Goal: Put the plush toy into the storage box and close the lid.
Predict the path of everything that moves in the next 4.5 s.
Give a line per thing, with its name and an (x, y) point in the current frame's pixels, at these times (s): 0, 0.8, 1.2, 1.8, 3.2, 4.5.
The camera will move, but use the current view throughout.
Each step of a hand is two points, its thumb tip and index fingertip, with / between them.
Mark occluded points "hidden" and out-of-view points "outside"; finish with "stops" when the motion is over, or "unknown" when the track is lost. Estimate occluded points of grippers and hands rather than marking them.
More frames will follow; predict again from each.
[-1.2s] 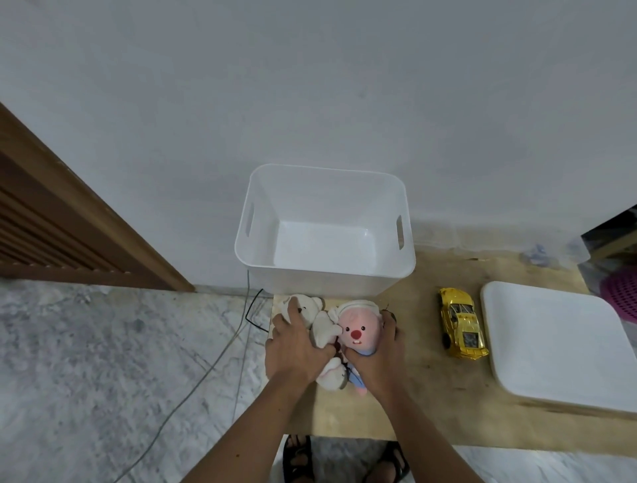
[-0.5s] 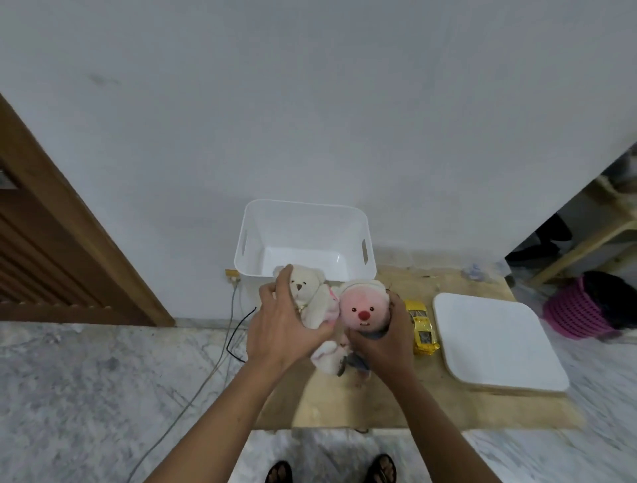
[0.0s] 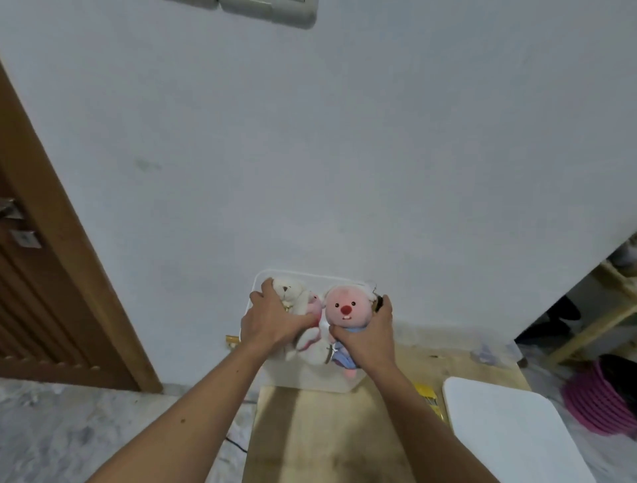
bunch of white and pink plush toys: (322, 321) (307, 329) (306, 335) (312, 337) (312, 337) hidden
white plastic box lid: (516, 438) (516, 438) (516, 438) (516, 438) (477, 443) (323, 315)
left hand: (320, 313)/(275, 283) (309, 326)/(275, 306) (303, 334)/(277, 310) (313, 319)/(286, 295) (488, 432)/(444, 405) (295, 300)/(268, 278)
right hand: (329, 328)/(374, 297) (314, 338)/(345, 323) (315, 343)/(344, 327) (323, 329)/(348, 304) (543, 453)/(578, 451) (363, 324)/(387, 320)

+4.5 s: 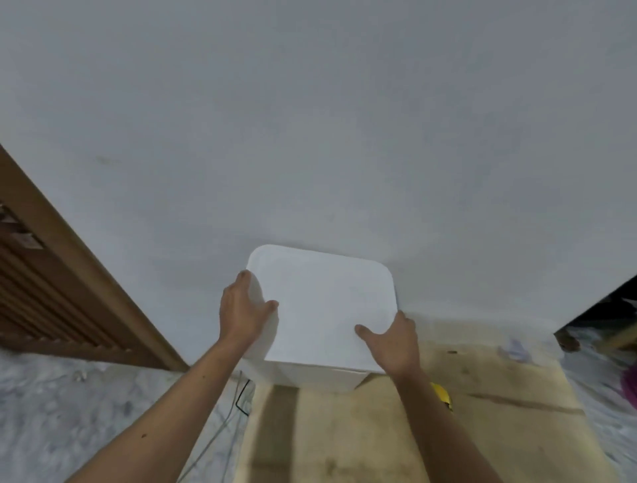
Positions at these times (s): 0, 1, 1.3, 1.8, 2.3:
white plastic box lid: (321, 309) (306, 314) stops
left hand: (275, 301)/(247, 276) (263, 308)/(240, 283) (263, 309)/(242, 286) (266, 309)/(239, 278) (256, 307)/(246, 293)
right hand: (355, 326)/(387, 319) (342, 331)/(382, 316) (342, 331)/(378, 315) (345, 333)/(382, 305) (343, 338)/(369, 308)

